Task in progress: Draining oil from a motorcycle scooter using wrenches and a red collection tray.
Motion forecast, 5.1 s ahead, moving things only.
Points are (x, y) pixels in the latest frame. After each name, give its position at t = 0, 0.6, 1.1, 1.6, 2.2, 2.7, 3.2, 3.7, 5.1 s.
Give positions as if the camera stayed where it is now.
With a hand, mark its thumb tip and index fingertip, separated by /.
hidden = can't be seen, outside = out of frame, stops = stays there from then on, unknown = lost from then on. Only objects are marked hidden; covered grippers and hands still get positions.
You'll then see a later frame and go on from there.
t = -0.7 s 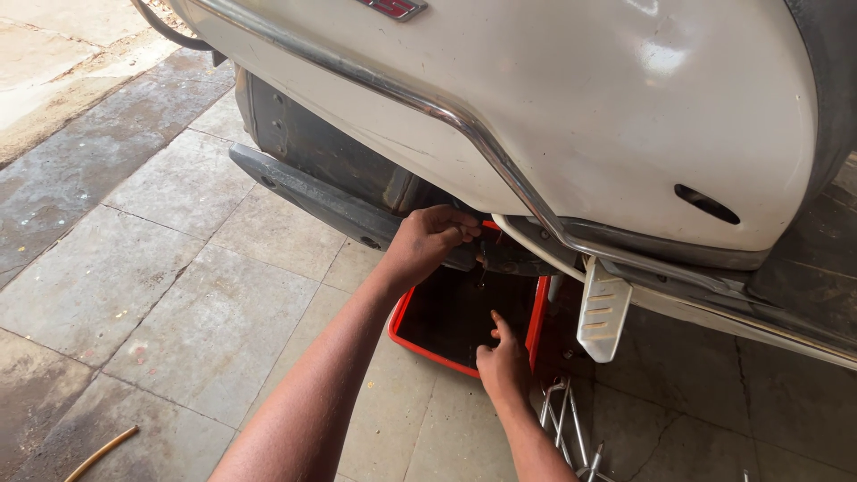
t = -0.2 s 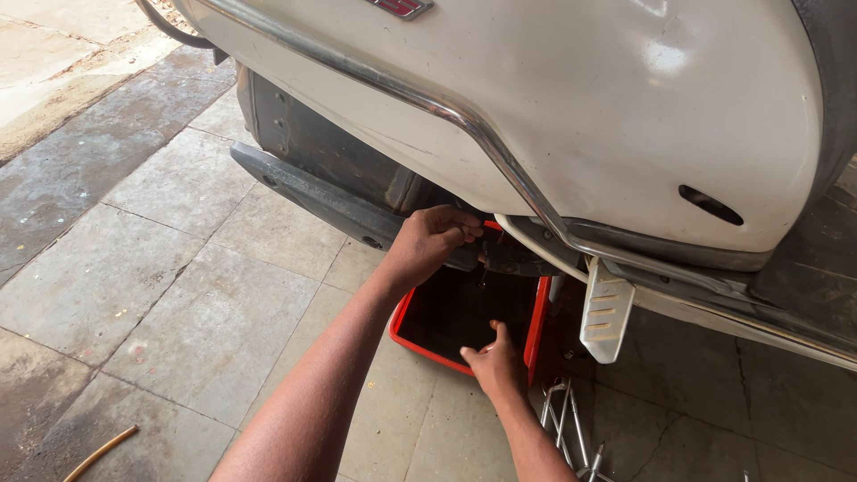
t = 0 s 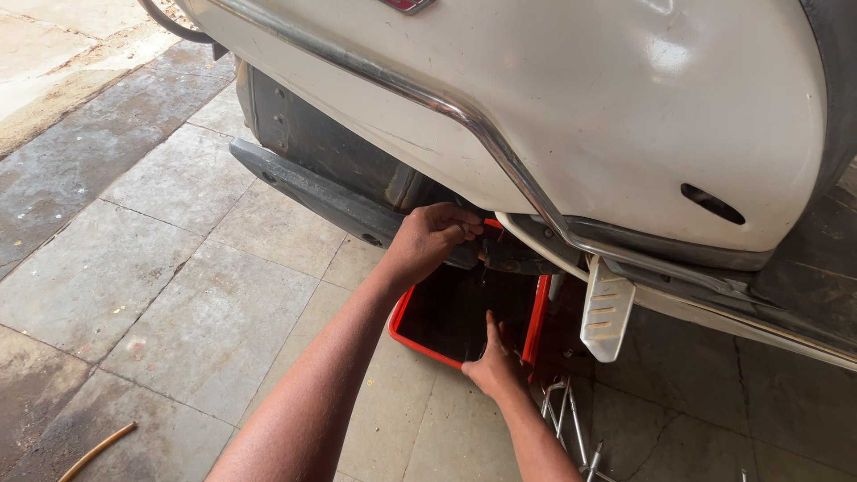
left hand: (462, 229)/(476, 220) (459, 229)/(476, 219) (460, 228)/(477, 218) (460, 229)/(477, 218) (460, 229)/(477, 219) (462, 228)/(477, 218) (466, 223)/(478, 216) (477, 218)/(478, 213) (470, 233)/(465, 226)
right hand: (473, 360)/(496, 317) (479, 356)/(496, 312) (468, 353)/(491, 315) (471, 356)/(486, 329) (475, 355)/(498, 313) (466, 352)/(490, 318) (469, 337)/(481, 329) (469, 331)/(480, 328) (513, 331)/(489, 289)

